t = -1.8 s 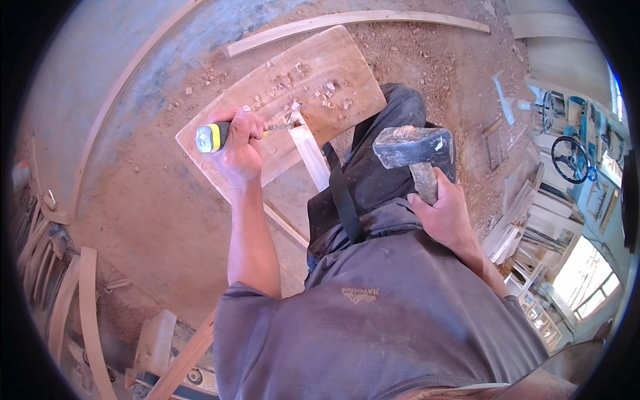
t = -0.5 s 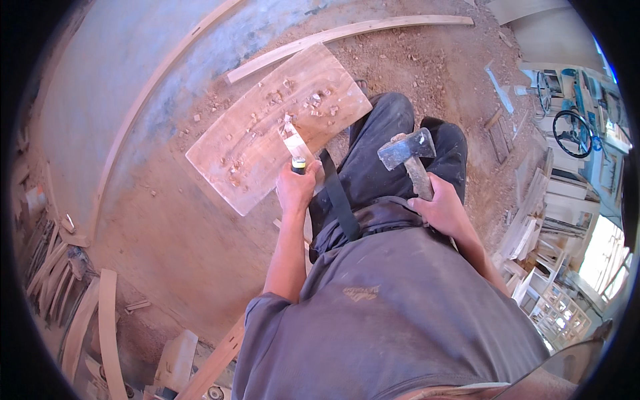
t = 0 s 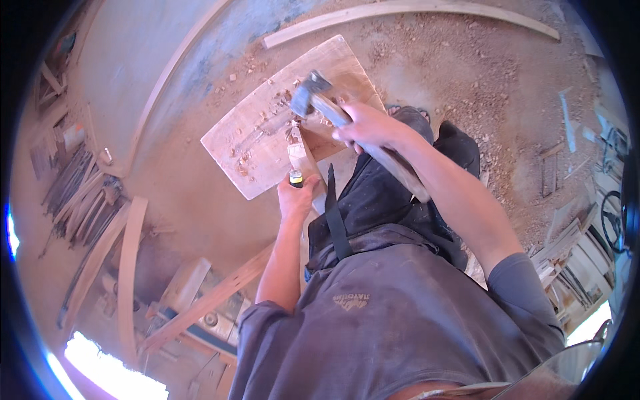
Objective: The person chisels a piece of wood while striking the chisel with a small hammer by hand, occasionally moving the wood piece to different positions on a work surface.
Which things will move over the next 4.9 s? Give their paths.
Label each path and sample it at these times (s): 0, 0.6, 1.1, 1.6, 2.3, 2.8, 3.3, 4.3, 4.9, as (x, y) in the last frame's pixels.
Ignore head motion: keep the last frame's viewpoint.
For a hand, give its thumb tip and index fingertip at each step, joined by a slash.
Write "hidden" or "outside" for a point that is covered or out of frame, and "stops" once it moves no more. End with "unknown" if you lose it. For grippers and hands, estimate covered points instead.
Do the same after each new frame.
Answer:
chisel with yellow and black handle: (296, 181) (335, 201) (383, 290) (420, 299) (424, 301) (379, 377) (390, 357) (414, 308) (415, 296)
small hatchet-style hammer with wooden handle: (345, 124) (340, 98) (354, 101) (359, 120) stops
long mortised wooden beam: (310, 172) (343, 184) (365, 237) (380, 233) (418, 289) (388, 337) outside (410, 260) (409, 273)
left hand: (317, 177)/(306, 174) (350, 169)/(322, 159) (356, 269)/(362, 272) (394, 307)/(400, 301) (415, 310)/(413, 301) (371, 389)/(364, 379) unknown
right hand: (337, 135)/(341, 123) (403, 135)/(397, 107) (440, 133)/(432, 109) (396, 205)/(381, 202) (441, 257)/(421, 255) (416, 285)/(407, 288) (380, 387)/(363, 382) (394, 264)/(392, 258) (380, 234)/(381, 231)

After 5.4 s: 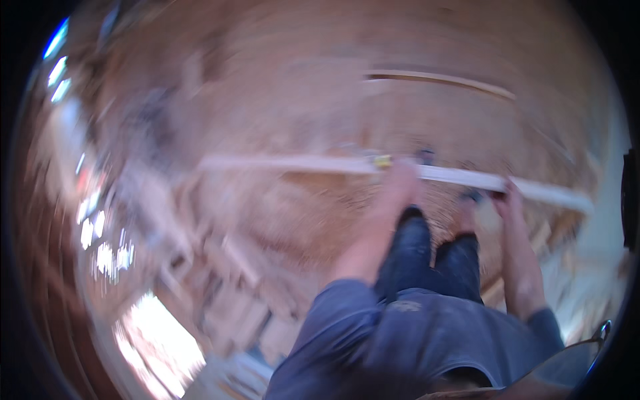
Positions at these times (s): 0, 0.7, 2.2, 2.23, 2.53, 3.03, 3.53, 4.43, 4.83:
chisel with yellow and black handle: (383, 161) (469, 143) (552, 163) (553, 162) (555, 163) (574, 182) (582, 228) (574, 230) (573, 230)
small hatchet-style hammer with wooden handle: (560, 238) (560, 238) (558, 222) (558, 222) (560, 226) (567, 272) (566, 280) (570, 280) (572, 283)
long mortised wooden beam: (425, 172) (487, 173) (546, 178) (546, 179) (549, 177) (554, 187) stops
left hand: (409, 173)/(410, 168) (479, 165)/(483, 153) (547, 174)/(546, 166) (548, 173)/(546, 166) (550, 174)/(547, 167) (574, 197)/(572, 189) (577, 253)/(582, 252) (570, 257)/(573, 257) (570, 257)/(572, 257)
right hand: (506, 176)/(499, 176) (517, 213)/(520, 211) (534, 233)/(532, 232) (534, 234)/(532, 232) (537, 236)/(536, 234) (558, 251)/(554, 256) (557, 269)/(552, 274) (559, 271)/(555, 277) (561, 274)/(557, 281)

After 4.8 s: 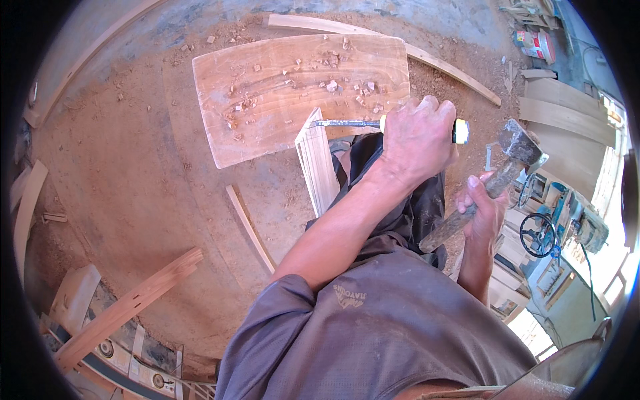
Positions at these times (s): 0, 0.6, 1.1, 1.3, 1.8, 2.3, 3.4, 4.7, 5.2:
chisel with yellow and black handle: (384, 124) (387, 113) (361, 119) (369, 131) (387, 127) (387, 123) (383, 111) (379, 117) (378, 114)
small hatchet-style hammer with wooden handle: (499, 181) (503, 167) (463, 149) (463, 160) (490, 178) (513, 185) (494, 146) (509, 181) (507, 156)
left hand: (443, 130)/(443, 121) (442, 115)/(440, 108) (420, 119)/(417, 110) (431, 134)/(432, 125) (446, 133)/(446, 128) (446, 130)/(445, 123) (433, 107)/(433, 102) (438, 112)/(434, 113) (433, 114)/(431, 109)
right hand: (473, 176)/(482, 178) (470, 159)/(481, 159) (442, 169)/(452, 165) (438, 174)/(448, 172) (466, 184)/(475, 183) (485, 177)/(494, 179) (464, 150)/(472, 149) (485, 177)/(493, 177) (471, 156)/(479, 155)

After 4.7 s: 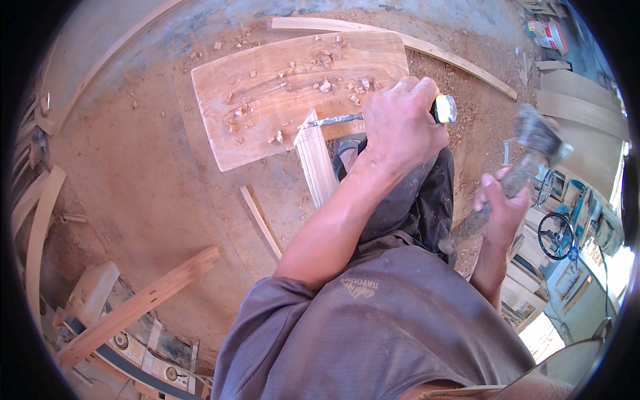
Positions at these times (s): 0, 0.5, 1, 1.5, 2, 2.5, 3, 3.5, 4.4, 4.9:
chisel with yellow and black handle: (368, 115) (370, 112) (363, 114) (366, 113) (233, 131) (356, 152) (352, 124) (356, 118) (362, 116) (350, 121)
small hatchet-style hammer with wooden handle: (515, 178) (511, 151) (479, 141) (496, 147) (461, 173) (470, 175) (484, 166) (481, 161) (512, 154) (465, 152)
left hand: (431, 106)/(425, 108) (429, 109)/(425, 103) (421, 108)/(419, 101) (421, 110)/(419, 104) (229, 97)/(231, 110) (388, 129)/(376, 141) (424, 121)/(420, 119) (425, 117)/(415, 110) (419, 107)/(412, 104) (416, 113)/(401, 109)
right hand: (488, 174)/(498, 175) (472, 152)/(481, 150) (459, 158)/(468, 151) (458, 158)/(468, 152) (439, 191)/(449, 185) (444, 193)/(456, 188) (456, 183)/(468, 179) (458, 170)/(471, 162) (471, 159)/(480, 149) (445, 177)/(452, 155)

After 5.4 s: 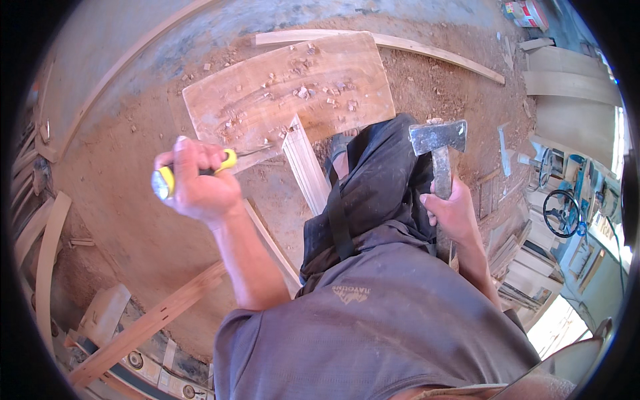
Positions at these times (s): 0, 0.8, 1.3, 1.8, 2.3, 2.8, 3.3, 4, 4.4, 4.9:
chisel with yellow and black handle: (226, 160) (256, 144) (267, 139) (247, 105) (284, 136) (291, 104) (276, 117) (257, 136) (263, 122) (290, 122)
small hatchet-style hammer with wooden handle: (442, 172) (405, 191) (409, 193) (409, 177) (391, 104) (354, 147) (354, 125) (398, 161) (404, 156) (395, 146)
left hand: (187, 140)/(193, 162) (233, 119)/(231, 136) (252, 112)/(247, 124) (232, 61)/(224, 74) (294, 116)/(288, 118) (315, 86)/(301, 97) (312, 97)/(297, 92) (247, 102)/(236, 120) (294, 93)/(286, 107) (313, 111)/(314, 95)
right hand: (423, 196)/(431, 188) (403, 218)/(408, 200) (404, 217)/(408, 199) (405, 199)/(408, 176) (419, 161)/(427, 121) (388, 169)/(389, 139) (392, 153)/(394, 125) (400, 190)/(404, 165) (402, 186)/(408, 159) (406, 176)/(412, 149)

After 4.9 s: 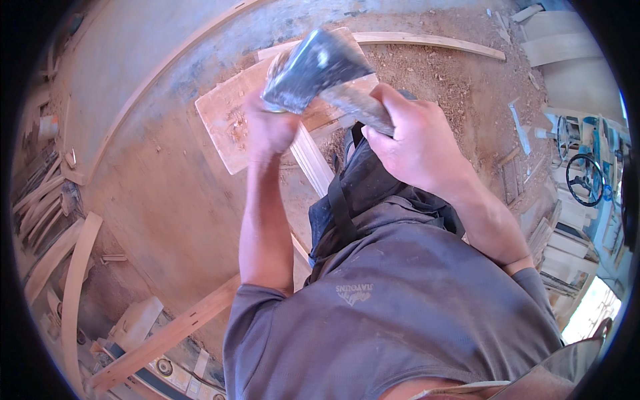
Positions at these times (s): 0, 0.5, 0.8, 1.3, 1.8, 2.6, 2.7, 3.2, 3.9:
chisel with yellow and black handle: (274, 108) (236, 122) (245, 113) (299, 90) (284, 95) (290, 175) (291, 180) (313, 184) (286, 162)
small hatchet-style hammer with wooden handle: (355, 103) (372, 110) (368, 104) (357, 85) (348, 82) (414, 159) (412, 142) (439, 113) (432, 128)
long mortised wooden beam: (314, 164) (314, 164) (314, 164) (314, 164) (314, 164) (310, 160) (311, 159) (325, 152) (320, 141)
left hand: (292, 96)/(289, 83) (232, 97)/(231, 110) (260, 89)/(257, 99) (326, 70)/(316, 80) (322, 88)/(306, 88) (308, 173)/(300, 177) (312, 175)/(305, 181) (325, 179)/(298, 182) (305, 157)/(292, 158)
right hand: (373, 128)/(372, 103) (369, 140)/(371, 111) (366, 135)/(369, 105) (375, 102)/(381, 74) (369, 110)/(370, 86) (413, 182)/(412, 173) (413, 161)/(411, 152) (443, 125)/(437, 116) (424, 151)/(427, 144)

